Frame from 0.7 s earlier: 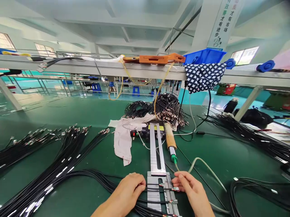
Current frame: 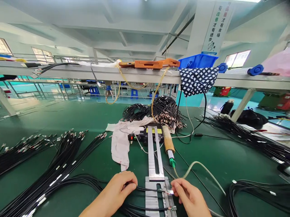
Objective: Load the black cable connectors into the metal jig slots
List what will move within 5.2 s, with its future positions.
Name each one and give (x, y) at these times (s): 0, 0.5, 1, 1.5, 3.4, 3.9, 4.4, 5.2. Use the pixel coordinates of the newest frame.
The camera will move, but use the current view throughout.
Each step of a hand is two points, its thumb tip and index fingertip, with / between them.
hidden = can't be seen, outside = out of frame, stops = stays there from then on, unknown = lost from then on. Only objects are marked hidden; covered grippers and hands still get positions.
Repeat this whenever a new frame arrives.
bundle of black cables with metal connectors: (91, 180) (90, 180) (90, 182) (89, 183) (83, 184) (82, 184) (81, 185) (90, 183)
left hand: (136, 183)/(134, 192) (147, 193)/(150, 200) (147, 193)/(149, 202) (147, 193)/(149, 202) (143, 195)/(145, 199) (146, 199)/(145, 201) (146, 202)/(144, 199) (138, 196)/(143, 204)
right hand: (174, 182)/(169, 188) (172, 187)/(167, 194) (170, 182)/(169, 190) (166, 188)/(167, 196) unknown

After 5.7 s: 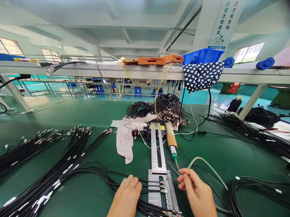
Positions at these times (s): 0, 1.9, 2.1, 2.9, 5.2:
bundle of black cables with metal connectors: (100, 172) (93, 172) (92, 173) (96, 172) (91, 171)
left hand: (134, 193)/(138, 196) (149, 204)/(149, 198) (144, 204)/(149, 202) (146, 206)/(151, 207) (150, 204)/(149, 202)

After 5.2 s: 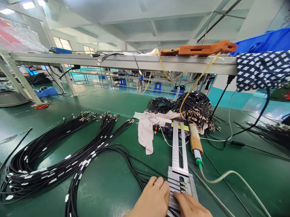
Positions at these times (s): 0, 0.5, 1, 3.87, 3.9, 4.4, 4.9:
left hand: (168, 197)/(167, 194) (164, 202)/(162, 203) (163, 186)/(164, 195) (171, 199)/(168, 191) (171, 202)/(169, 196) (168, 198)/(169, 204) (170, 196)/(171, 202)

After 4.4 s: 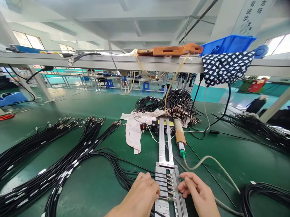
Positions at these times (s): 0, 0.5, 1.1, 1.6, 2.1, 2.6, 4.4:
left hand: (155, 193)/(157, 198) (158, 190)/(158, 196) (160, 192)/(159, 197) (159, 198)/(158, 200) (153, 209)/(155, 207) (150, 202)/(156, 205) (156, 212)/(159, 212)
right hand: (185, 175)/(180, 178) (184, 178)/(179, 179) (182, 183)/(176, 183) unknown

